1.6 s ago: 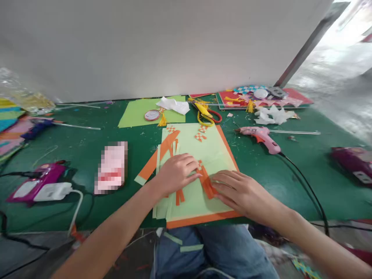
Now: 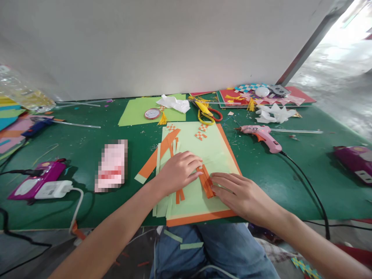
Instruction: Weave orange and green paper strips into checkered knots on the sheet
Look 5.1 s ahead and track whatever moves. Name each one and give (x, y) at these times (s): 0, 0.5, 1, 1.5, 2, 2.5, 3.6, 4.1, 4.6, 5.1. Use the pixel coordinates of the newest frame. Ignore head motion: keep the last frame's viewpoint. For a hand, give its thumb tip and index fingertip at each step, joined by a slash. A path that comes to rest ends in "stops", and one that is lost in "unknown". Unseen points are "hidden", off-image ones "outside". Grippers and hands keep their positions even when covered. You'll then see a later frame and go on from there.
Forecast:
left hand: (203, 173)/(201, 168) (202, 172)/(204, 162) (202, 173)/(203, 166) (193, 168)/(197, 164) (192, 168)/(196, 167) (200, 170)/(199, 167) (202, 172)/(203, 166) (202, 171)/(202, 169) (204, 177)/(200, 170) (208, 186)/(202, 170)
right hand: (219, 193)/(213, 191) (219, 193)/(213, 191) (217, 194)/(212, 188) (202, 166)/(204, 168) (203, 167)/(205, 169) (208, 166)/(211, 169) (214, 182)/(209, 177) (214, 195)/(209, 188) (215, 199)/(210, 189) (217, 197)/(211, 190)

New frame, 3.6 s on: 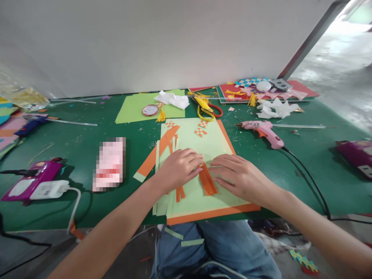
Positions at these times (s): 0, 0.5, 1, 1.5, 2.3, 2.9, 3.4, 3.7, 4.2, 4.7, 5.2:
left hand: (202, 169)/(203, 163) (203, 168)/(202, 166) (205, 175)/(200, 167) (208, 183)/(202, 167) (205, 180)/(201, 166) (202, 176)/(199, 169) (203, 177)/(200, 170) (203, 178)/(199, 170) (202, 189)/(202, 168) (203, 182)/(202, 168) (198, 174)/(202, 168)
right hand: (215, 179)/(210, 174) (215, 192)/(209, 185) (216, 196)/(210, 186) (218, 195)/(211, 188) (215, 200)/(210, 187) (216, 201)/(209, 188) (213, 194)/(206, 184) (213, 190)/(207, 185) (211, 183)/(213, 187) (214, 196)/(205, 182) (212, 184)/(205, 178)

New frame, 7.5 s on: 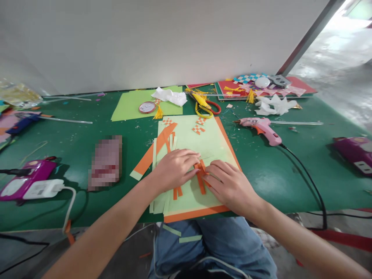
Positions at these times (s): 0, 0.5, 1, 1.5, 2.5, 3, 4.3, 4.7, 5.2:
left hand: (199, 169)/(199, 163) (180, 162)/(180, 156) (116, 144)/(111, 137) (178, 155)/(181, 152) (197, 165)/(198, 163) (196, 166)/(199, 163) (205, 180)/(200, 162) (204, 181)/(200, 162) (202, 179)/(201, 164)
right hand: (205, 180)/(207, 181) (205, 182)/(202, 179) (205, 181)/(202, 181) (205, 181)/(202, 180) (205, 182)/(203, 181) (207, 184)/(206, 185) (217, 193)/(211, 187) (216, 188)/(211, 187) (210, 182)/(201, 174)

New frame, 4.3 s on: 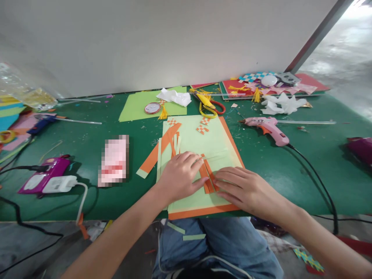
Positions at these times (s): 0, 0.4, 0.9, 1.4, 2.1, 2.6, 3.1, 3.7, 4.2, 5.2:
left hand: (208, 179)/(204, 162) (207, 180)/(204, 161) (205, 178)/(204, 163) (206, 180)/(205, 162) (208, 180)/(205, 159) (207, 178)/(203, 163) (205, 174)/(203, 163) (206, 175)/(205, 165) (202, 170)/(206, 165) (204, 169)/(203, 168)
right hand: (220, 192)/(214, 186) (219, 187)/(214, 186) (213, 181)/(204, 173) (215, 179)/(208, 177) (217, 185)/(209, 181) (216, 187)/(211, 184) (216, 191)/(211, 187) (217, 185)/(213, 189) (213, 172)/(215, 175) (214, 168)/(211, 169)

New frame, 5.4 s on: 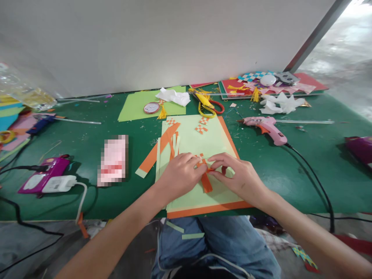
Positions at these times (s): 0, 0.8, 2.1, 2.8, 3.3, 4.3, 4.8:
pink hot glue gun: (267, 126) (267, 126) (267, 119) (230, 143) (231, 142) (271, 133) (273, 134)
left hand: (200, 168)/(201, 169) (200, 168)/(201, 163) (201, 159)/(198, 164) (201, 159)/(198, 165) (201, 159)/(198, 165) (204, 157)/(204, 158) (205, 161)/(204, 158)
right hand: (211, 170)/(207, 163) (210, 164)/(209, 169) (264, 127)/(276, 127) (237, 153)/(242, 146) (236, 153)/(241, 145) (265, 150)/(285, 141) (268, 150)/(287, 142)

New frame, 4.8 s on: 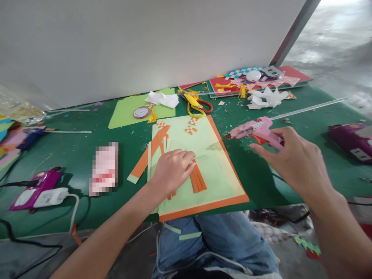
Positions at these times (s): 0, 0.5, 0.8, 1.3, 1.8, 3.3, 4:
orange and green woven paper strips: (196, 171) (195, 172) (195, 172) (194, 171) (192, 173) (184, 167) (188, 171)
left hand: (194, 162)/(193, 159) (204, 182)/(194, 159) (207, 187)/(195, 161) (193, 166)/(186, 149) (193, 172)/(196, 150) (189, 155)/(195, 156) (192, 160)/(198, 160)
right hand: (253, 146)/(270, 137) (250, 143)/(266, 135) (248, 138)/(261, 132) (243, 138)/(253, 128) (205, 159)/(198, 150) (215, 166)/(213, 165) (221, 172)/(217, 173)

